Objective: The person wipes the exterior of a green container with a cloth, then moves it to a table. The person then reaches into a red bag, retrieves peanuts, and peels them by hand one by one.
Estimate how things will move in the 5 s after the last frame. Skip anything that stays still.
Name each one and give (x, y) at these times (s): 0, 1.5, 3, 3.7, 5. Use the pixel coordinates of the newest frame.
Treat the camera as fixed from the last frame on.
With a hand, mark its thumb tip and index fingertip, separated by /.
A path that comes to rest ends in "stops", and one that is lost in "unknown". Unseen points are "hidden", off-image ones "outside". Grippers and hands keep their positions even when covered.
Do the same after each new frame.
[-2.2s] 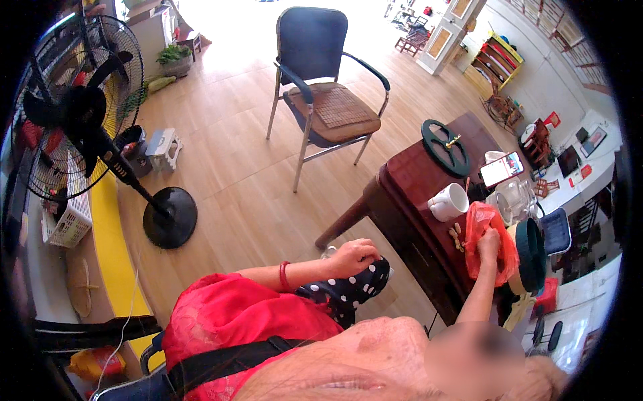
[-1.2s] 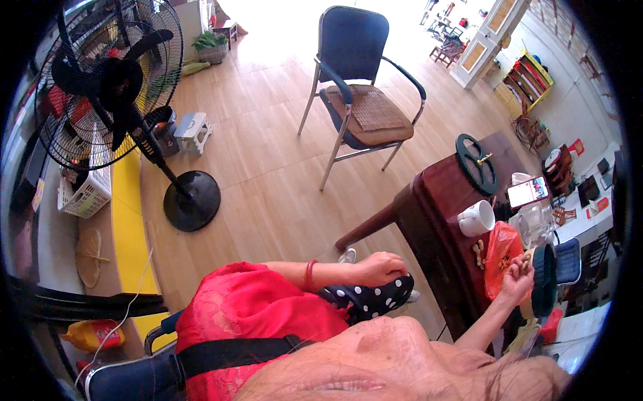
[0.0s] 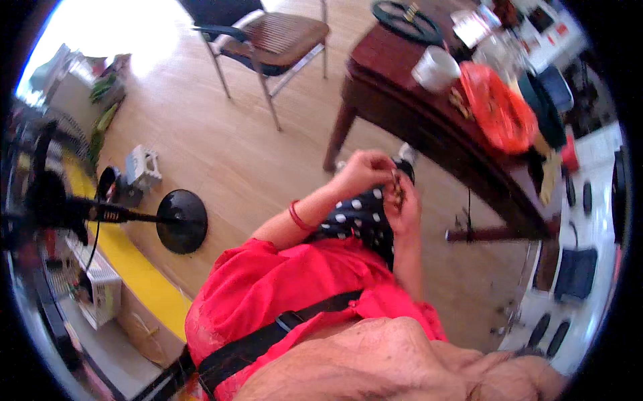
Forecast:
peanut in shell: (396, 180) (416, 196) (407, 192) (409, 191) (406, 198)
small handful of peanuts: (398, 194) (425, 211) (420, 202) (420, 202) hidden
left hand: (391, 176)/(393, 172) (407, 191)/(410, 192) (404, 187)/(405, 190) (406, 191)/(405, 191) (400, 189)/(407, 194)
right hand: (404, 178)/(398, 175) (414, 197)/(417, 199) (410, 193)/(407, 190) (410, 193)/(409, 192) (412, 201)/(411, 195)

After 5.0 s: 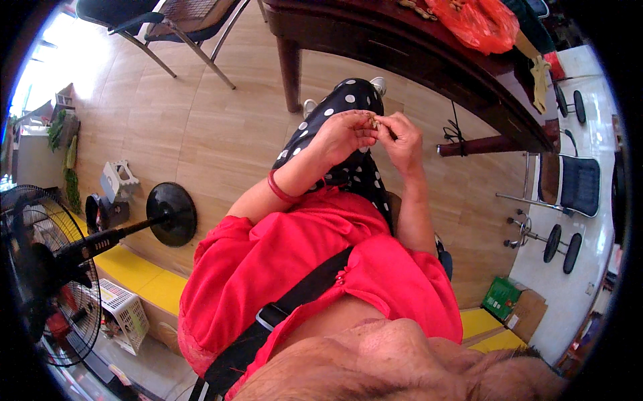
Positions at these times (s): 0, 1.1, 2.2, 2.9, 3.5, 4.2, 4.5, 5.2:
peanut in shell: hidden hidden hidden (399, 90) (365, 104) (373, 115) (372, 112) (367, 118)
peanut in shell: hidden hidden hidden (406, 117) (379, 137) hidden hidden hidden
small handful of peanuts: hidden hidden (405, 90) (399, 102) hidden hidden hidden hidden
left hand: (364, 114)/(374, 117) (364, 116)/(374, 112) outside (381, 102)/(381, 95) (357, 103)/(360, 105) (367, 116)/(367, 115) (367, 114)/(369, 108) (358, 108)/(366, 112)
right hand: (381, 125)/(378, 118) (385, 113)/(382, 110) (414, 60)/(403, 60) (427, 89)/(402, 71) (384, 102)/(370, 98) (376, 116)/(375, 117) (373, 119)/(372, 115) (374, 120)/(369, 118)

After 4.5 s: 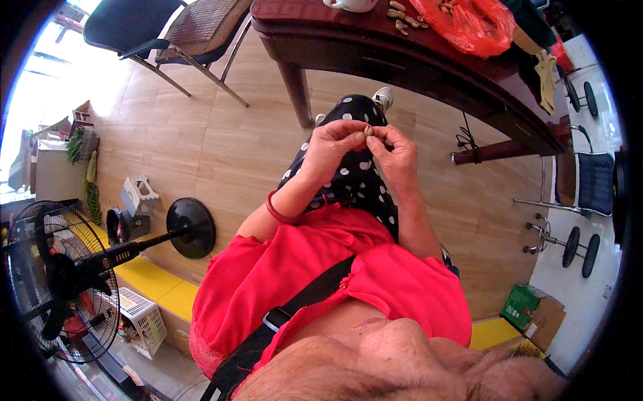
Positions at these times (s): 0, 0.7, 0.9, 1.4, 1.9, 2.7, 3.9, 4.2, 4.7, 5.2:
peanut in shell: hidden hidden hidden hidden hidden hidden (417, 131) (406, 142) (386, 129) (383, 134)
left hand: (363, 134)/(365, 127) (355, 128)/(364, 131) (357, 128)/(368, 130) (365, 137)/(373, 132) (363, 141)/(372, 135) (350, 118)/(354, 112) (394, 106)/(395, 102) (393, 140)/(409, 134) (385, 134)/(383, 128) (380, 140)/(378, 129)
right hand: (370, 139)/(369, 134) (372, 139)/(367, 137) (376, 138)/(372, 131) (377, 145)/(373, 134) (374, 145)/(371, 135) (398, 22)/(404, 23) (438, 107)/(418, 94) (421, 112)/(396, 102) (394, 132)/(387, 129) (385, 137)/(383, 136)

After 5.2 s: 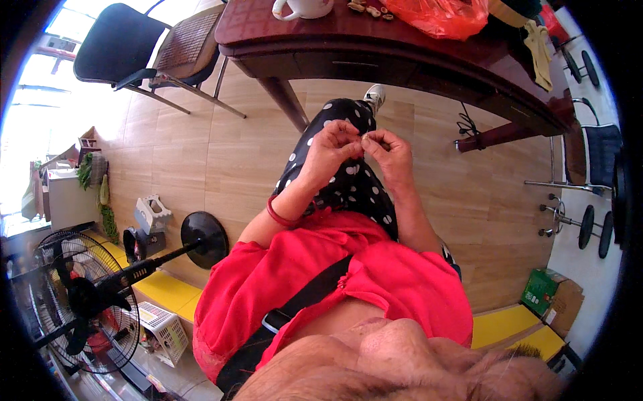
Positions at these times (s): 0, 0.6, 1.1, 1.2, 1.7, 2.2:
left hand: (360, 145)/(358, 134) (358, 146)/(363, 133) (358, 147)/(361, 142) (359, 145)/(360, 142) (355, 143)/(357, 143) (347, 137)/(356, 139)

